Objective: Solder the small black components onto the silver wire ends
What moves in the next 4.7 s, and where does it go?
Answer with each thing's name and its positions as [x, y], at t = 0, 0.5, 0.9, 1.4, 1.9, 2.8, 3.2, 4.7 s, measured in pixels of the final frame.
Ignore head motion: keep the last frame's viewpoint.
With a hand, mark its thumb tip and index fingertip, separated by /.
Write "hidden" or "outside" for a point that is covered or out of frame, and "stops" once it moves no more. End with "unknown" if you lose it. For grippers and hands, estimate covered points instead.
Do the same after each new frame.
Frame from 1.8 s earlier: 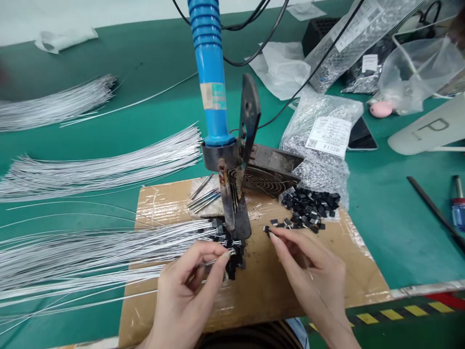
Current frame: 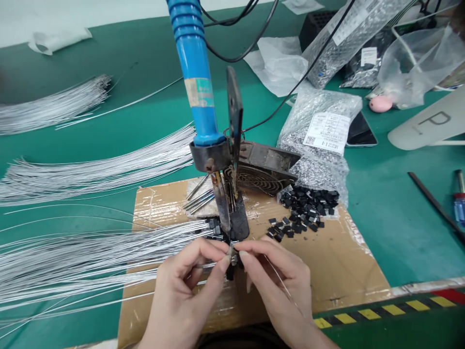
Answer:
thin silver-white wire pair: [206, 266] [205, 253] [204, 247] [202, 243] [202, 243] [201, 244] stops
small black component: [233, 255] [230, 245] [228, 239] stops
strand of solder wire: [280, 280] [269, 266] [266, 274] [266, 273] [266, 274] [263, 277] stops
left hand: [229, 257]/[229, 270] [224, 246]/[226, 255] [224, 241]/[223, 248] [221, 237]/[221, 245] [219, 238]/[220, 244] [221, 236]/[220, 244] [221, 238]/[219, 245] [220, 239]/[221, 248]
right hand: [246, 254]/[235, 246] [269, 255]/[266, 269] [251, 256]/[258, 273] [248, 255]/[256, 270] [248, 256]/[257, 271] [246, 259]/[253, 272] [246, 259]/[251, 272] [245, 256]/[248, 269]

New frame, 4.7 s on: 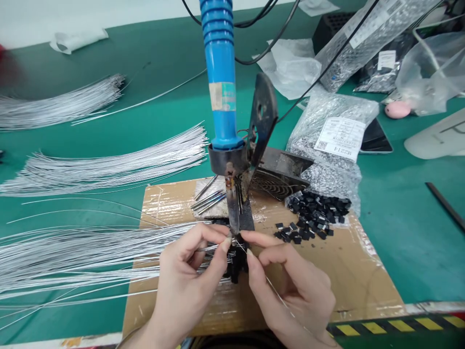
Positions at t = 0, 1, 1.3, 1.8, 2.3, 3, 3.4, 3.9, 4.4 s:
strand of solder wire: [269, 282] [268, 281] [268, 280] [267, 280] [268, 278] [268, 278] [270, 281] [322, 266] [325, 264]
left hand: [228, 241]/[229, 250] [228, 243]/[230, 253] [229, 242]/[232, 252] [227, 243]/[230, 252] [228, 244]/[231, 254] [227, 243]/[230, 253] [226, 244]/[229, 257] [183, 234]/[192, 231] [176, 172]/[176, 176]
right hand: [252, 260]/[256, 274] [252, 259]/[254, 272] [252, 258]/[255, 272] [252, 258]/[254, 272] [253, 256]/[251, 270] [252, 257]/[252, 268] [252, 260]/[255, 274] [300, 234]/[304, 246] [301, 233]/[305, 240]

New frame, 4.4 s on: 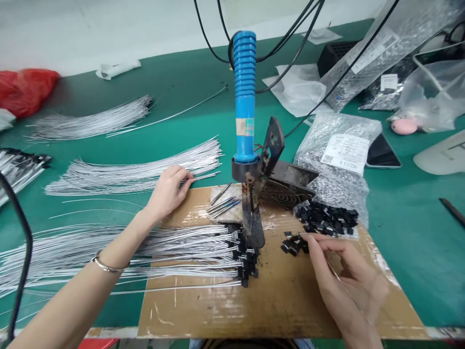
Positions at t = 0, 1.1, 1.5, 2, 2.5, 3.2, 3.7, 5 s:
strand of solder wire: [334, 272] [296, 292] [275, 296] [281, 301] [293, 286] [289, 288] [289, 285] [291, 284]
thin silver-white wire pair: [195, 178] [171, 262] [193, 270] [220, 275] [215, 269] [217, 269] [219, 270] [221, 269]
left hand: [193, 179]/[192, 183] [196, 267]/[190, 287] [213, 269]/[208, 289] [242, 272]/[238, 292] [239, 263]/[233, 278] [239, 262]/[234, 279] [240, 262]/[237, 281] [239, 263]/[239, 280]
right hand: [310, 241]/[313, 248] [277, 269]/[270, 279] [245, 277]/[251, 299] [252, 279]/[254, 296] [269, 259]/[250, 266] [251, 268]/[240, 264] [250, 268]/[244, 274] [254, 264]/[246, 271]

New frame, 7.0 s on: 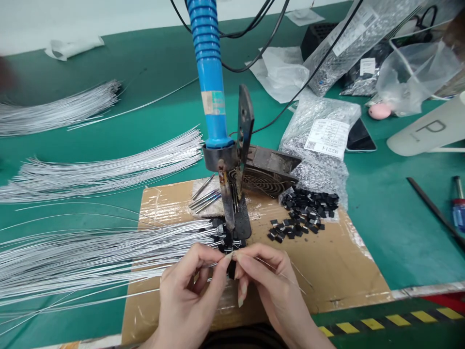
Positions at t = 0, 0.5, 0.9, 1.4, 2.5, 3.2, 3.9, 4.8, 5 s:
strand of solder wire: [278, 272] [280, 278] [301, 280] [300, 281] [296, 273] [286, 282] [271, 266] [268, 271] [268, 269]
thin silver-white wire pair: [209, 266] [207, 263] [204, 261] [205, 262] [210, 264] [213, 266] [212, 254] [207, 241] [207, 240]
small black component: hidden hidden [272, 236] [271, 233] [252, 256] [239, 258] [236, 247] [232, 235] [231, 234]
left hand: [223, 258]/[224, 268] [223, 256]/[224, 263] [222, 255]/[224, 259] [222, 256]/[223, 264] [232, 258]/[232, 271] [237, 258]/[235, 271] [230, 246]/[229, 256] [227, 235]/[227, 245] [226, 234]/[227, 243]
right hand: [240, 258]/[234, 268] [251, 253]/[236, 256] [272, 239]/[275, 235] [275, 237]/[273, 234] [253, 251]/[251, 255] [245, 257]/[235, 253] [267, 251]/[259, 253] [251, 253]/[260, 272] [252, 252]/[261, 270]

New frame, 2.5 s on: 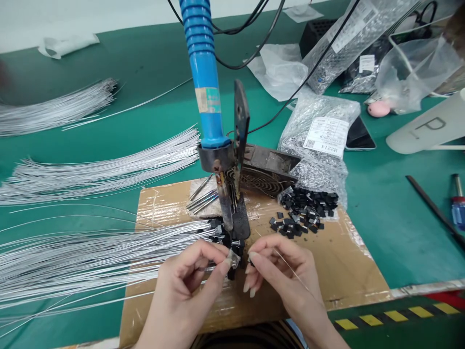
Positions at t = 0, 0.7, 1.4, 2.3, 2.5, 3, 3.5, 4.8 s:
strand of solder wire: [295, 274] [286, 284] [270, 267] [267, 273] [267, 271] [266, 271] [266, 272] [263, 280]
thin silver-white wire pair: [208, 267] [210, 268] [210, 256] [205, 243] stops
small black component: [251, 258] [238, 259] [235, 248] [230, 237] stops
left hand: [231, 260]/[230, 273] [236, 260]/[234, 273] [228, 247]/[227, 257] [225, 236]/[225, 246] [225, 235]/[226, 244] [223, 235]/[225, 243] [222, 236]/[224, 243] [223, 237]/[224, 246]
right hand: [252, 253]/[250, 256] [244, 259]/[233, 254] [266, 252]/[258, 253] [250, 255]/[259, 273] [250, 253]/[260, 272] [249, 254]/[260, 271] [249, 256]/[258, 272] [247, 259]/[252, 273]

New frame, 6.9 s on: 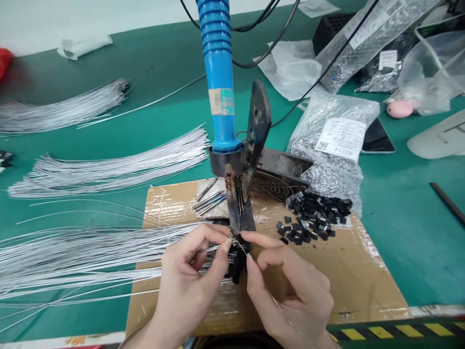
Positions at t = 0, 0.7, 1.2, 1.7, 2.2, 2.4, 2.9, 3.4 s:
strand of solder wire: [267, 288] [265, 286] [265, 286] [266, 285] [266, 285] [265, 285] [265, 285] [307, 274]
thin silver-white wire pair: [210, 249] [210, 250] [211, 250] [211, 250] [211, 251] [211, 251] [211, 250] [198, 242]
small black component: [235, 241] [235, 242] [235, 242] [235, 242] [236, 244] [236, 244] [236, 243] [223, 242]
left hand: [228, 243]/[230, 252] [228, 244]/[231, 253] [230, 243]/[233, 254] [229, 243]/[232, 254] [229, 244]/[232, 256] [229, 243]/[232, 254] [229, 244]/[232, 254] [213, 247]/[219, 256]
right hand: [253, 262]/[257, 283] [253, 259]/[255, 276] [253, 258]/[253, 274] [253, 257]/[254, 272] [253, 256]/[252, 271] [252, 257]/[251, 272] [253, 256]/[254, 271] [287, 235]/[290, 250]

